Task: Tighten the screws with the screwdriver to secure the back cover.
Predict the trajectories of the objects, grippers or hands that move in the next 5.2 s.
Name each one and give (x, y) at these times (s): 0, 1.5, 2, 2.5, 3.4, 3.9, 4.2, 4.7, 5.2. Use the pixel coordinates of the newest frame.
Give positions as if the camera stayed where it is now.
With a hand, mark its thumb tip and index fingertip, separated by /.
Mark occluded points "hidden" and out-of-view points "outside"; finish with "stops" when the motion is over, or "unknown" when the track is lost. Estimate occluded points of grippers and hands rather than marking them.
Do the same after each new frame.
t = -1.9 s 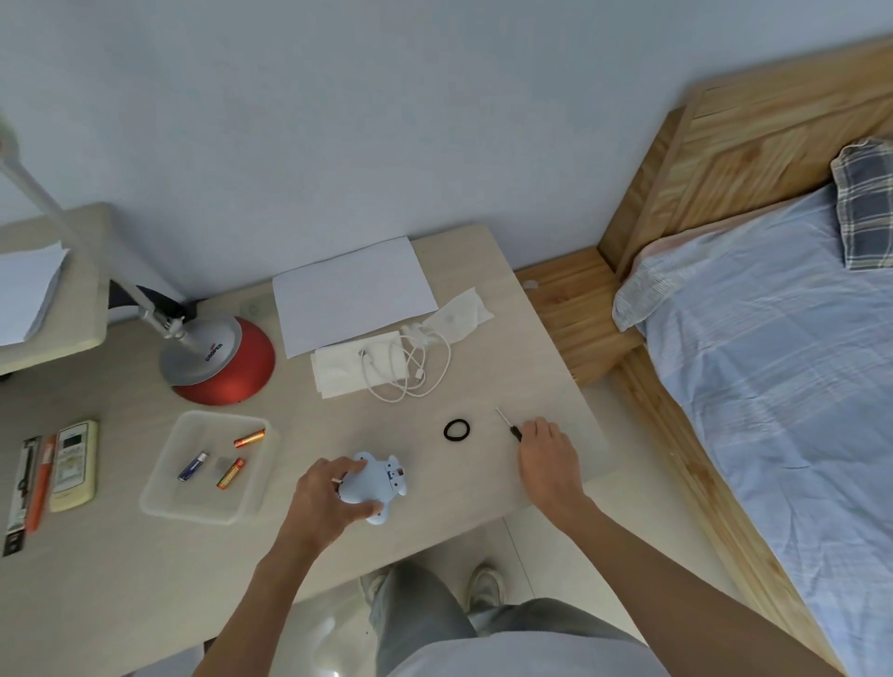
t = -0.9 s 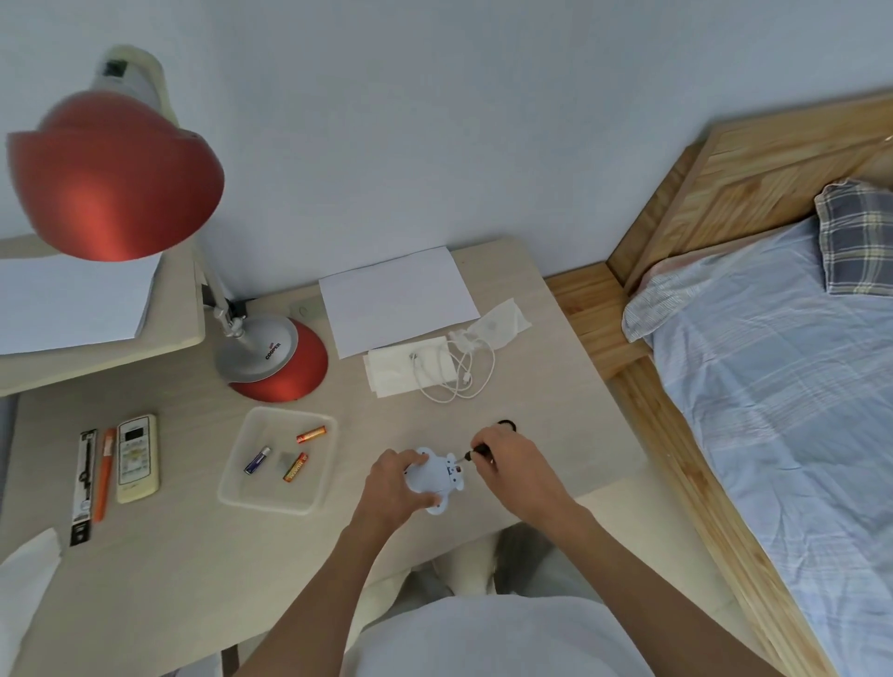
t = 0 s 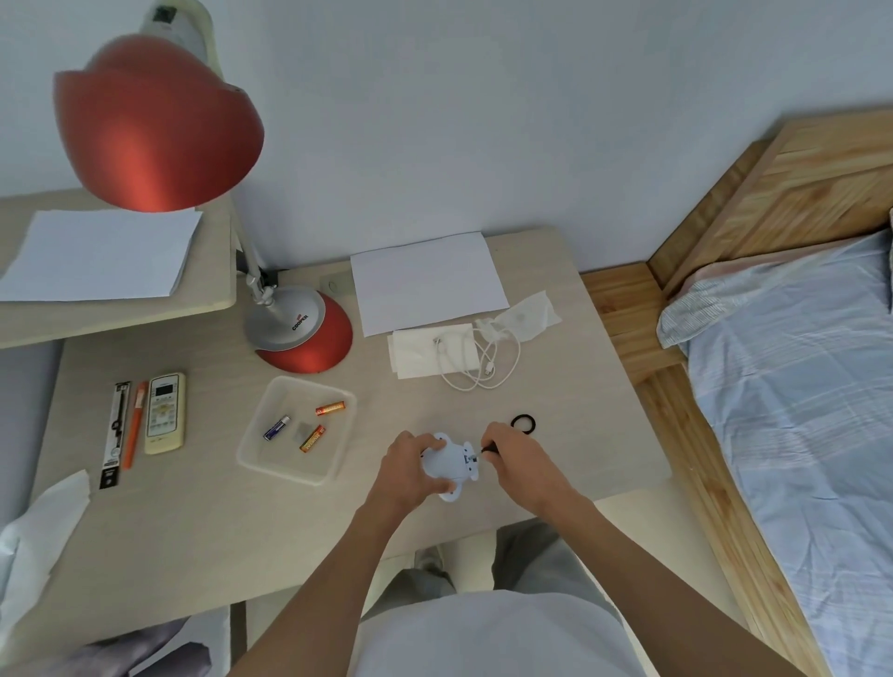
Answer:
small black screwdriver: (490, 448) (487, 455) (487, 453) (488, 452) (507, 437) (518, 429) (578, 409) (586, 421) (585, 424)
right hand: (493, 449)/(492, 454) (493, 457)/(491, 456) (485, 447)/(494, 452) (480, 448)/(498, 450) (491, 449)/(494, 453) (514, 425)/(518, 428) (575, 409)/(576, 412) (591, 425)/(590, 433) (529, 389)/(550, 371)

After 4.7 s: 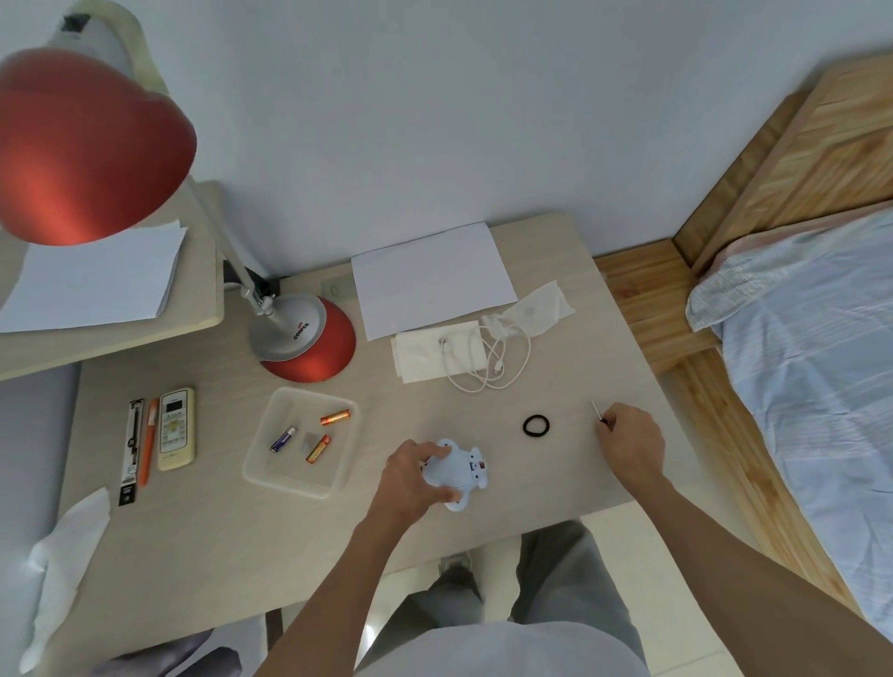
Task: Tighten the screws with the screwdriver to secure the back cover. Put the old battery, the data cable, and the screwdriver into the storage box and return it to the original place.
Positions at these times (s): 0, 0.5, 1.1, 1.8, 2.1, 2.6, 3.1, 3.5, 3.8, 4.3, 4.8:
white data cable: (488, 357) (488, 357) (488, 357) (488, 357) (488, 357) (488, 357) (488, 379) (473, 385) (458, 377) (347, 419) (219, 422)
black elastic ring: (536, 426) (536, 426) (536, 426) (536, 426) (536, 426) (536, 426) (533, 436) (535, 430) (536, 432) (458, 407) (349, 400)
left hand: (462, 492)/(445, 451) (460, 494)/(442, 451) (396, 415)/(374, 380) (473, 361)/(450, 311) (489, 368)/(471, 325) (482, 376)/(465, 334) (453, 367)/(453, 368) (440, 361)/(446, 372) (414, 363)/(407, 366) (283, 387)/(292, 393) (130, 345)/(132, 334)
right hand: (610, 424)/(610, 432) (537, 390)/(561, 369) (473, 400)/(504, 351) (528, 390)/(565, 353) (538, 403)/(564, 374) (540, 432)/(545, 426) (549, 437)/(543, 436) (551, 418)/(550, 427) (551, 418)/(552, 427) (481, 390)/(481, 399) (381, 381)/(381, 393)

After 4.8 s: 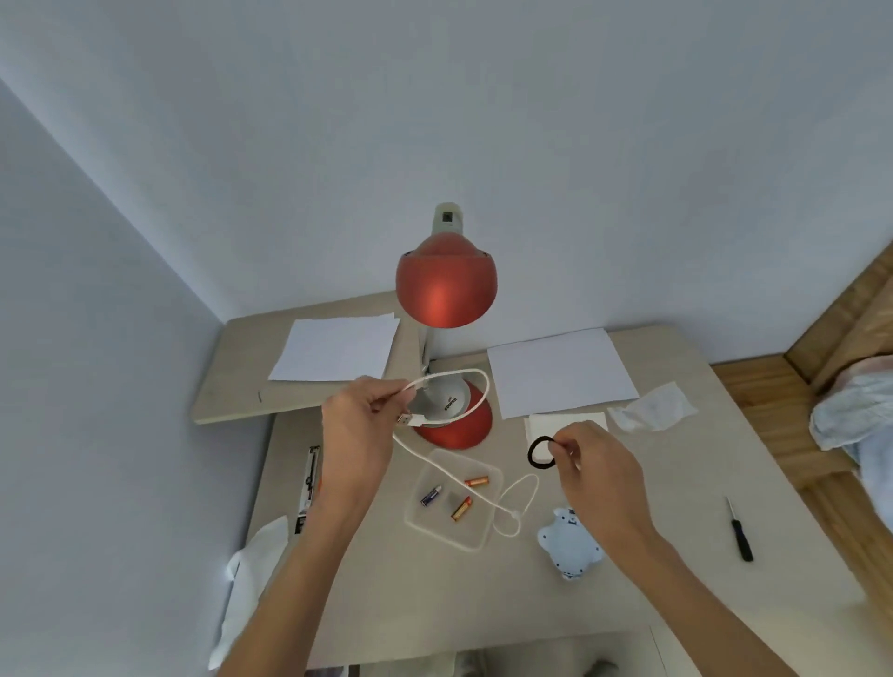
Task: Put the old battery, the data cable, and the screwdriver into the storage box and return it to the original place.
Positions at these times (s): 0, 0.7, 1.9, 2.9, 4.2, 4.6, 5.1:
small black screwdriver: (738, 532) (738, 532) (738, 532) (738, 532) (738, 532) (738, 532) (682, 537)
white data cable: (458, 454) (378, 396) (452, 485) (456, 512) (444, 494) stops
black elastic ring: (543, 452) (507, 442) (494, 485) (483, 504) (471, 494) stops
left hand: (408, 392)/(421, 384) (347, 329)/(352, 313) (432, 461)/(440, 455) (450, 494)/(448, 495) (433, 501)/(404, 473) (420, 525)/(400, 497) (411, 521)/(408, 503)
right hand: (559, 443)/(560, 452) (521, 435)/(520, 443) (507, 477)/(509, 485) (488, 491)/(489, 494) (657, 520)/(680, 484) (736, 546)/(744, 512) (718, 548)/(713, 520)

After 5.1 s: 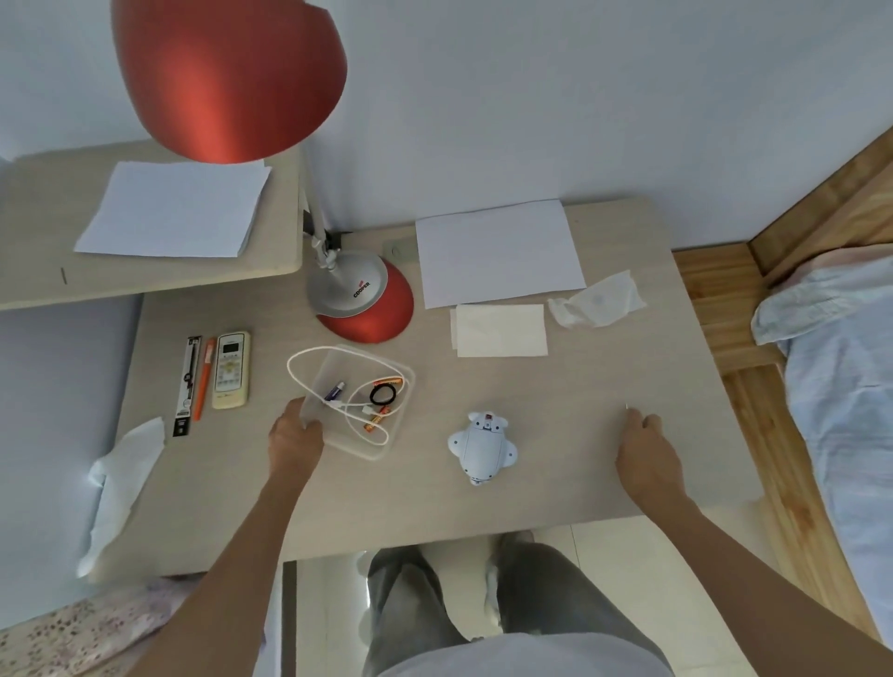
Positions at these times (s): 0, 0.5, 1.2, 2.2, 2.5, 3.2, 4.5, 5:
small black screwdriver: (601, 438) (539, 450) outside hidden hidden hidden hidden hidden
white data cable: (352, 395) (358, 389) (609, 427) hidden hidden hidden hidden hidden
black elastic ring: (382, 395) (388, 396) (647, 449) hidden hidden hidden hidden hidden
clear plastic storage box with batteries: (359, 402) (362, 403) (651, 499) hidden hidden hidden hidden hidden
left hand: (310, 424)/(310, 403) (320, 434)/(329, 419) (553, 500)/(574, 422) unknown
right hand: (636, 448)/(637, 420) (541, 455)/(545, 433) outside unknown

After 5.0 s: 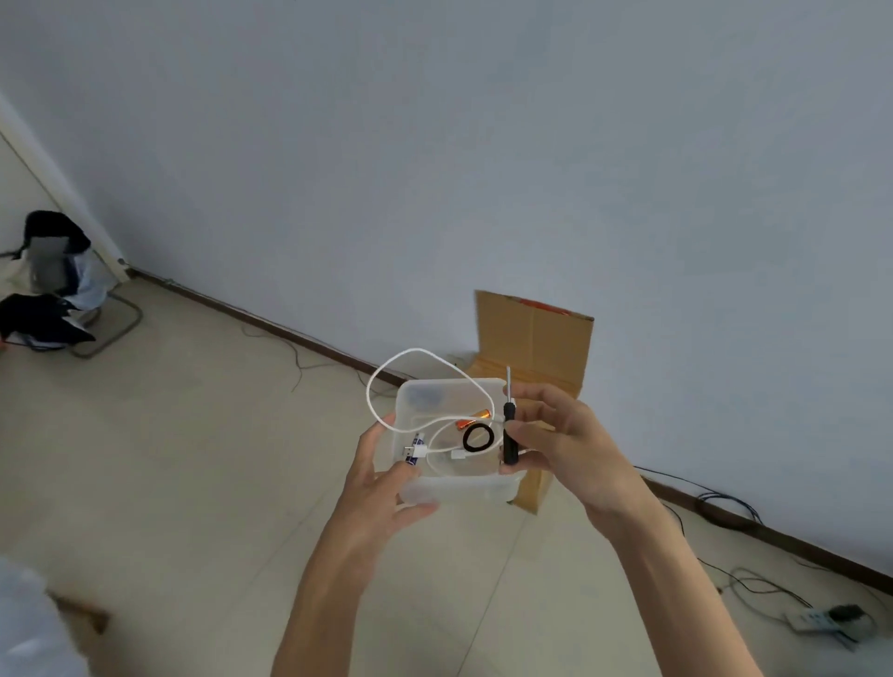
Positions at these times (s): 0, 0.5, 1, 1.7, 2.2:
small black screwdriver: (509, 419) (490, 301) (508, 322) (522, 401) (531, 421)
white data cable: (433, 412) (448, 292) (480, 297) (494, 365) (494, 380)
black elastic ring: (477, 437) (468, 310) (491, 309) (502, 373) (503, 387)
clear plastic storage box with batteries: (455, 440) (453, 309) (482, 307) (495, 371) (497, 385)
left hand: (422, 462)/(410, 417) (433, 319)/(429, 290) (469, 309)/(469, 295) (484, 376)/(484, 361) (485, 389)/(483, 375)
right hand: (517, 428)/(506, 401) (493, 306)/(491, 290) (508, 325)/(510, 313) (523, 401)/(528, 395) (532, 425)/(538, 419)

